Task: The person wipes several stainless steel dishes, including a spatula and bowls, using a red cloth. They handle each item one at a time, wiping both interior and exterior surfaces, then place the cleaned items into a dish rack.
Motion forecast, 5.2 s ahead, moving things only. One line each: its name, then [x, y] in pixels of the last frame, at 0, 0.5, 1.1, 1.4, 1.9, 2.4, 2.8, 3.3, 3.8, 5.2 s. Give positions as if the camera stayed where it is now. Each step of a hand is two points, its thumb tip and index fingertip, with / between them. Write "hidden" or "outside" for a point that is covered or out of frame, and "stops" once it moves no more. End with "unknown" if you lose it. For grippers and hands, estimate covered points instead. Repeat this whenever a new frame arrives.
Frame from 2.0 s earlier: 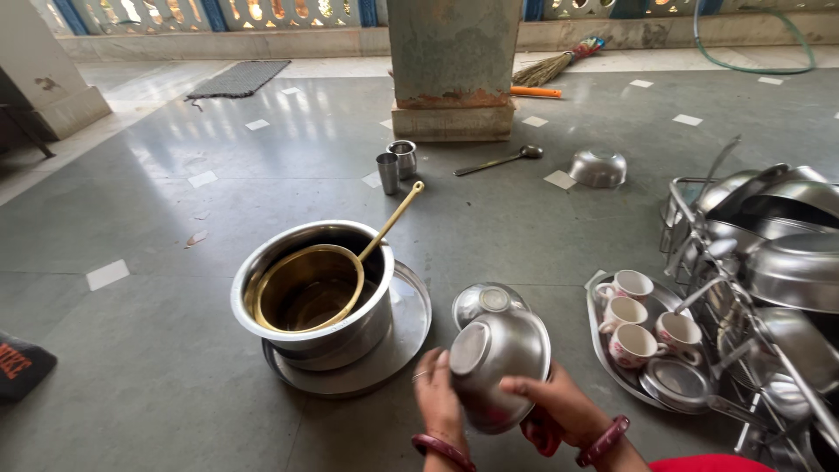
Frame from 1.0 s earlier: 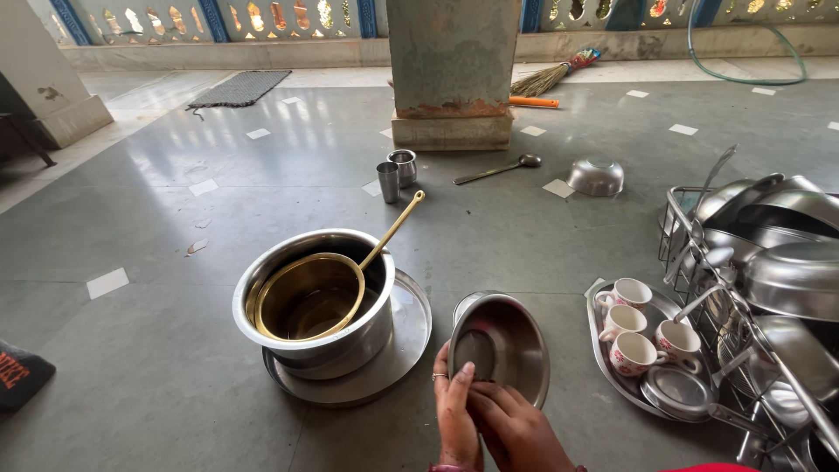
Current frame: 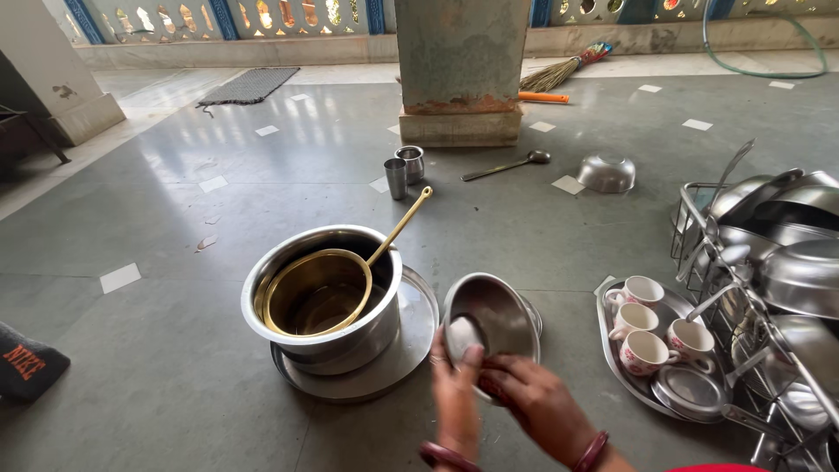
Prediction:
stainless steel bowl: [492, 330] [504, 356] [536, 364] [509, 357] [509, 368] [511, 365] [509, 362] [516, 373] [507, 347] [498, 366]
red cloth: [490, 384] [533, 338] [510, 358] [502, 370] [498, 385] [496, 357] [498, 374] [519, 302] [482, 329] [483, 304]
left hand: [469, 342]/[444, 326] [462, 344]/[452, 346] [496, 349]/[495, 328] [476, 344]/[471, 326] [484, 350]/[471, 331] [482, 351]/[474, 328] [471, 347]/[467, 334] [494, 366]/[486, 339] [463, 339]/[458, 321] [467, 367]/[455, 328]
right hand: [495, 392]/[483, 370] [545, 341]/[543, 318] [504, 372]/[498, 344] [517, 380]/[503, 359] [502, 397]/[504, 356] [500, 377]/[490, 347] [503, 392]/[486, 349] [521, 350]/[515, 299] [477, 347]/[487, 305] [488, 318]/[478, 286]

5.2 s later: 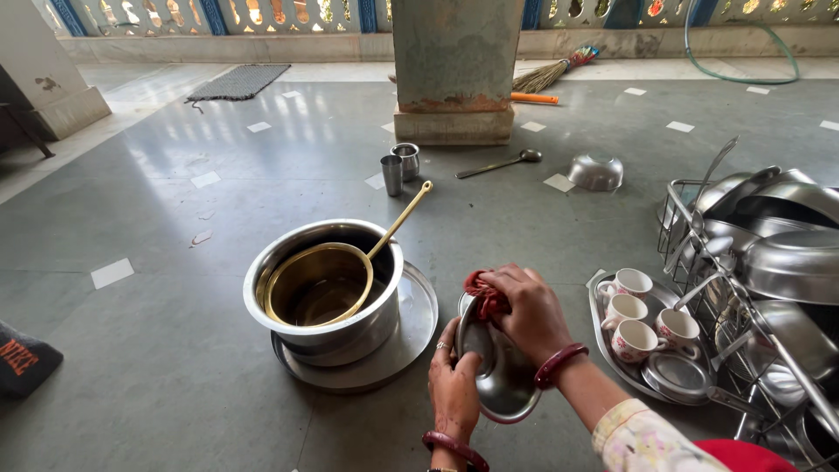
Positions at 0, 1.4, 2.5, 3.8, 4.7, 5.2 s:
stainless steel bowl: [501, 357] [487, 333] [479, 325] [476, 332] [485, 344] [473, 333]
red cloth: [486, 296] [487, 347] [469, 377] [465, 362] [472, 386] [461, 396]
left hand: [472, 357]/[458, 321] [460, 329]/[445, 306] [438, 324]/[433, 307] [431, 328]/[429, 316] [457, 335]/[441, 310] [434, 330]/[428, 309]
right hand: [492, 310]/[482, 280] [488, 351]/[484, 328] [480, 409]/[462, 373] [464, 380]/[449, 358] [476, 402]/[472, 383] [464, 409]/[445, 373]

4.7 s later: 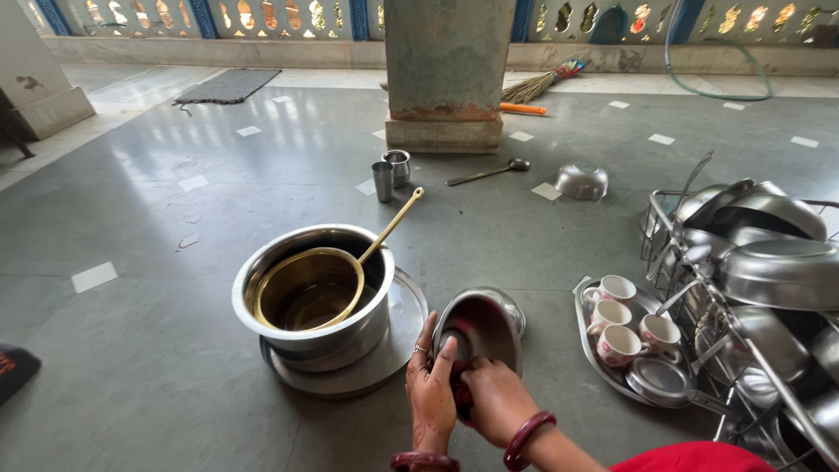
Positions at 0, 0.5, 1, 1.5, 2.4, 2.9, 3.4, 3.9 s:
stainless steel bowl: [477, 349] [466, 338] [476, 345] [482, 343] [489, 349] [483, 340] [482, 323] [497, 360]
red cloth: [464, 391] [454, 400] [463, 350] [487, 351] [495, 319] [461, 379] [485, 359] [502, 368]
left hand: [450, 339]/[434, 315] [427, 335]/[421, 314] [440, 338]/[435, 315] [436, 337]/[433, 314] [460, 334]/[455, 310] [448, 343]/[439, 315] [466, 339]/[437, 312] [472, 344]/[462, 323]
right hand: [468, 406]/[465, 388] [456, 412]/[438, 377] [476, 369]/[461, 333] [488, 387]/[463, 364] [510, 360]/[492, 336] [456, 373]/[447, 360] [484, 388]/[482, 364] [508, 423]/[495, 392]

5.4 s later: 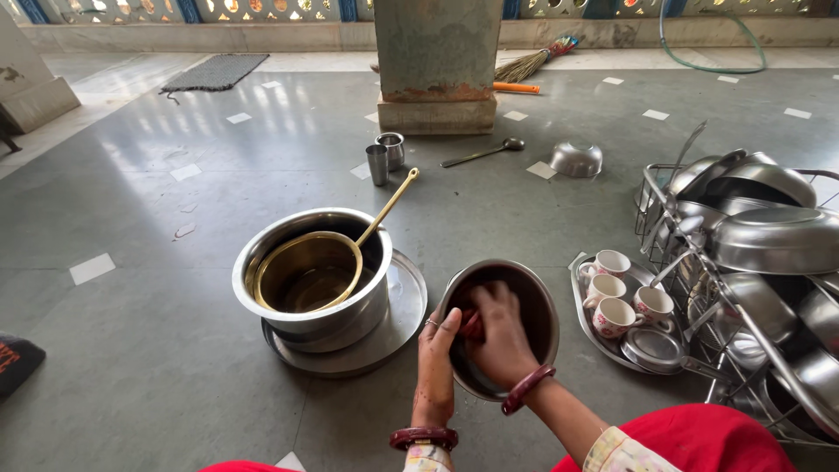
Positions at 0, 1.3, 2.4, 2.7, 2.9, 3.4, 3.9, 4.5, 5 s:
stainless steel bowl: [498, 328] [466, 316] [464, 308] [475, 307] [469, 309] [432, 306] [480, 340] [457, 306] [452, 306]
red cloth: [471, 324] [463, 357] [482, 289] [448, 296] [475, 341] [462, 352] [516, 314] [466, 299] [467, 293]
left hand: [448, 310]/[458, 298] [434, 311]/[425, 289] [422, 307]/[425, 297] [422, 304]/[435, 293] [427, 304]/[425, 286] [385, 314]/[395, 305] [433, 307]/[443, 310] [406, 309]/[439, 309] [400, 314]/[429, 308]
right hand: [467, 330]/[468, 298] [471, 361]/[470, 348] [475, 311]/[493, 262] [449, 317]/[447, 291] [477, 342]/[463, 317] [475, 374]/[453, 340] [517, 305]/[496, 301] [443, 358]/[425, 321] [425, 341]/[416, 311]

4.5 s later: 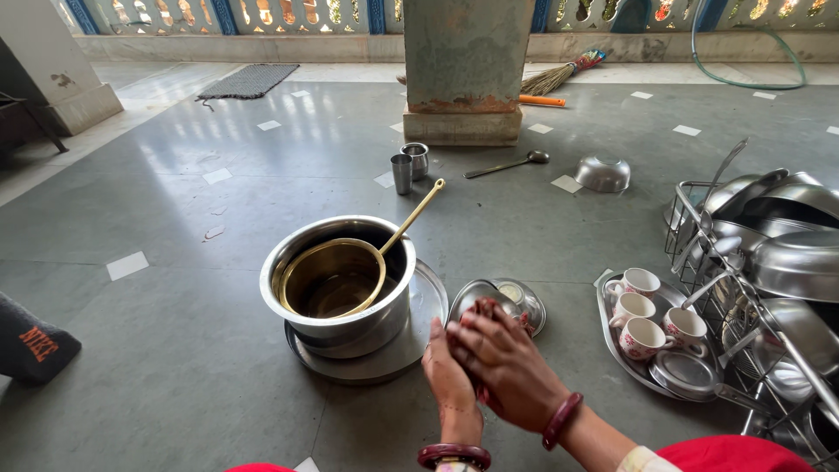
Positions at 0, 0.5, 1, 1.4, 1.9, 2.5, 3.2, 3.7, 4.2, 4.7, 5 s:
stainless steel bowl: [480, 321] [475, 321] [478, 333] [469, 312] [466, 294] [489, 314] [487, 341] [461, 333] [483, 338] [458, 320] [489, 325]
red cloth: [490, 315] [492, 309] [484, 320] [512, 327] [491, 371] [493, 329] [500, 291] [455, 328] [473, 306] [504, 375] [550, 354]
left hand: [428, 322]/[461, 323] [422, 326]/[452, 321] [438, 325]/[452, 340] [422, 333]/[435, 330] [439, 331]/[449, 325] [433, 341]/[458, 324] [426, 332]/[452, 327] [406, 343]/[442, 325] [440, 329]/[458, 338] [405, 340]/[424, 327] [428, 348]/[451, 331]
right hand: [465, 374]/[448, 336] [448, 355]/[440, 325] [474, 306]/[464, 283] [523, 288]/[504, 299] [498, 328]/[489, 340] [469, 388]/[447, 351] [486, 256]/[494, 254] [445, 390]/[434, 353] [481, 286]/[470, 279] [524, 331]/[510, 339] [544, 306]/[513, 320]

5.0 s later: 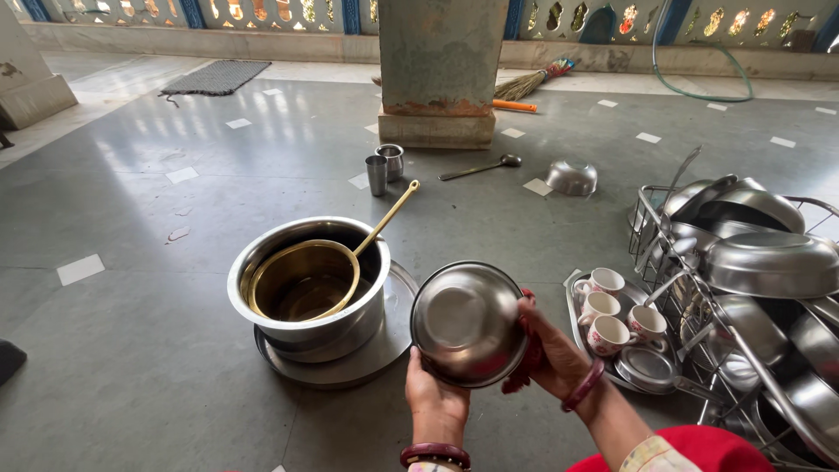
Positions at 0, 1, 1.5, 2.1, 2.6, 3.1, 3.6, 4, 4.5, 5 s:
stainless steel bowl: [468, 324] [460, 306] [454, 302] [449, 303] [474, 322] [469, 325] [474, 320] [483, 331] [479, 334] [435, 319]
red cloth: [527, 351] [439, 360] [434, 353] [432, 348] [465, 309] [456, 354] [448, 340] [487, 324] [474, 364] [500, 383]
left hand: [408, 348]/[431, 331] [434, 324]/[434, 310] [424, 328]/[414, 311] [427, 326]/[401, 310] [436, 321]/[433, 301] [419, 323]/[422, 307] [418, 319]/[438, 311] [446, 317]/[444, 300] [452, 329]/[444, 309] [393, 326]/[406, 321]
right hand: [521, 304]/[491, 318] [443, 379]/[440, 351] [442, 371]/[433, 346] [431, 362]/[428, 350] [483, 324]/[473, 298] [471, 365]/[464, 350] [445, 346]/[451, 336] [499, 339]/[489, 323] [475, 370]/[475, 354] [498, 393]/[504, 357]

